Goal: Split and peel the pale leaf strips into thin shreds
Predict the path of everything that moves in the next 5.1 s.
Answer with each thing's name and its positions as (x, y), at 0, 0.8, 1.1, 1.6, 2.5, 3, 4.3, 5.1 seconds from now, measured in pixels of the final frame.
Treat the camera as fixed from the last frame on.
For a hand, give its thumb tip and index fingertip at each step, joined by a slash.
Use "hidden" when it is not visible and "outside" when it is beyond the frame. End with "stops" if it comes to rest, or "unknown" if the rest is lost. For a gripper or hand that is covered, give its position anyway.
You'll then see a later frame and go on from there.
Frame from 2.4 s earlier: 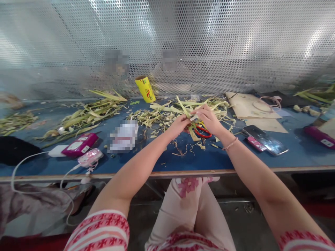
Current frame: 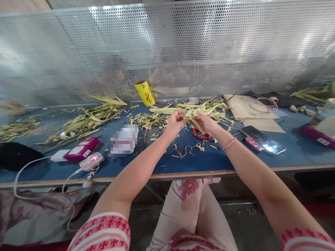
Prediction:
left hand: (191, 119)/(185, 114) (188, 119)/(185, 118) (191, 121)/(186, 119) (195, 121)/(191, 126) (185, 111)/(186, 117) (186, 113)/(185, 121) (189, 114)/(188, 116) (190, 115)/(191, 120)
right hand: (195, 110)/(192, 120) (195, 111)/(198, 114) (194, 109)/(198, 114) (197, 108)/(201, 112) (191, 113)/(195, 115) (194, 113)/(197, 115) (189, 114)/(193, 120) (197, 108)/(200, 116)

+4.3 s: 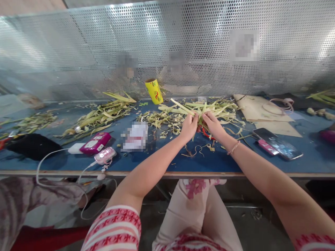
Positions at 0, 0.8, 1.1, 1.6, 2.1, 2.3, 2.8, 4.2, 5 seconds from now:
pale green leaf strip: (199, 116) (203, 115) (201, 115) (206, 115) (206, 114) (206, 114) (204, 117) (199, 116) (196, 122)
left hand: (200, 113)/(199, 116) (201, 114)/(202, 119) (197, 113)/(195, 117) (203, 121)/(200, 120) (198, 120)/(200, 123) (201, 122)/(202, 125) (199, 110)/(202, 122) (199, 116)/(199, 121) (194, 116)/(194, 122)
right hand: (201, 113)/(204, 119) (208, 108)/(211, 115) (205, 111)/(208, 116) (210, 107)/(213, 114) (211, 108)/(212, 113) (211, 107)/(213, 113) (209, 108)/(210, 114) (201, 115)/(204, 124) (201, 119)/(199, 124)

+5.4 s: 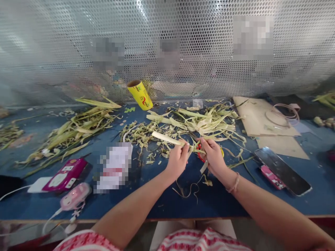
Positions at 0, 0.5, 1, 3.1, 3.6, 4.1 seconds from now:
pale green leaf strip: (192, 148) (190, 146) (188, 144) (188, 138) stops
left hand: (189, 144)/(188, 148) (186, 140)/(185, 148) (184, 138)/(185, 145) (186, 135)/(184, 142) (182, 132)/(181, 140) (188, 136)/(186, 142)
right hand: (200, 139)/(196, 141) (203, 139)/(199, 142) (204, 134)/(203, 138) (189, 135)/(192, 142) (185, 137)/(190, 142) (188, 138)/(192, 144)

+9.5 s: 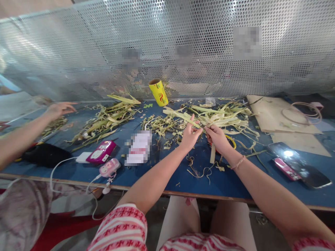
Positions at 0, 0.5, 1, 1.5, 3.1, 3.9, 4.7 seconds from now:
pale green leaf strip: (203, 128) (202, 128) (202, 128) (201, 128) (208, 128) (200, 126) (196, 130)
left hand: (202, 129)/(195, 114) (204, 129)/(194, 114) (203, 128)/(195, 114) (195, 125)/(193, 115) (205, 131)/(209, 116) (196, 119)/(194, 129) (194, 128)/(194, 132)
right hand: (202, 126)/(207, 132) (201, 127)/(207, 132) (201, 127)/(207, 132) (202, 127)/(208, 132) (202, 131)/(207, 135) (202, 126)/(205, 133) (198, 130)/(200, 135)

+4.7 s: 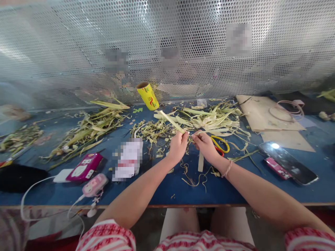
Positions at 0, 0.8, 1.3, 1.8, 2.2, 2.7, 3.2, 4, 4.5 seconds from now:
pale green leaf strip: (189, 135) (189, 136) (197, 133) (196, 131) (198, 132) (192, 131) (191, 137) (197, 136) (197, 134)
left hand: (187, 133)/(187, 137) (187, 129)/(186, 136) (193, 138)/(194, 130) (194, 134)/(191, 139) (195, 136)/(193, 138) (187, 130)/(185, 136) (186, 129)/(183, 133) (191, 138)/(194, 137) (193, 137)/(192, 139)
right hand: (191, 136)/(193, 140) (193, 132)/(196, 136) (200, 126)/(206, 132) (196, 129)/(202, 134) (194, 133)/(199, 136) (193, 135)/(195, 135) (200, 146)/(189, 144) (197, 134)/(192, 136) (195, 132)/(203, 141)

